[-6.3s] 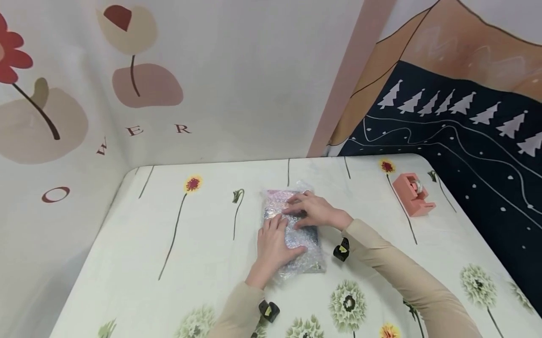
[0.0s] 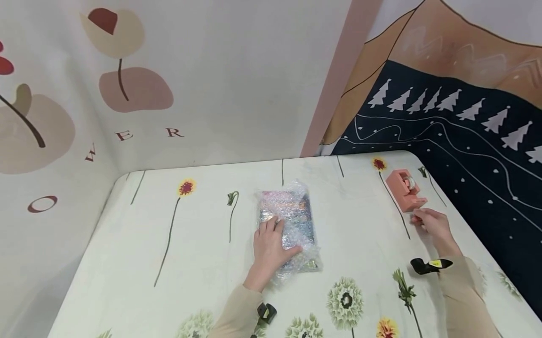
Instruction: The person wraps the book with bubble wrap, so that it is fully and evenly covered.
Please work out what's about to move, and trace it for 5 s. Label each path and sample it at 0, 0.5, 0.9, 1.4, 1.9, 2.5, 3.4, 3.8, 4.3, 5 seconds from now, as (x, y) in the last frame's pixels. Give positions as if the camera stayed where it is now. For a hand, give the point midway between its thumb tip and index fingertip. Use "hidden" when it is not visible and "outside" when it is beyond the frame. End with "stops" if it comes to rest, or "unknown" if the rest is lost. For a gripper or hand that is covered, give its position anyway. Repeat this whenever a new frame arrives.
piece of clear tape: (417, 212) (415, 210) (410, 213) (404, 206) (378, 197) (345, 197) (297, 213) (292, 218) (293, 222) (292, 226)
right hand: (407, 212) (404, 212) (400, 217) (395, 206) (371, 195) (336, 195) (290, 216) (285, 220) (287, 226) (283, 231)

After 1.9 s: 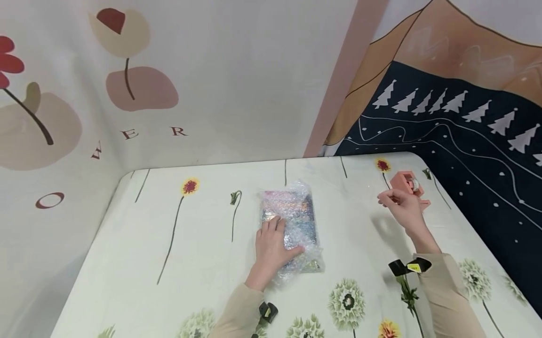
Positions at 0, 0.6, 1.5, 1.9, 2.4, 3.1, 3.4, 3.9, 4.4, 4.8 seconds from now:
piece of clear tape: (382, 198) (348, 198) (299, 213) (294, 218) (296, 222) (295, 226) (295, 227) hidden hidden hidden
right hand: (374, 196) (339, 196) (293, 216) (287, 220) (290, 226) (286, 231) (289, 231) (299, 233) (302, 233) (292, 231)

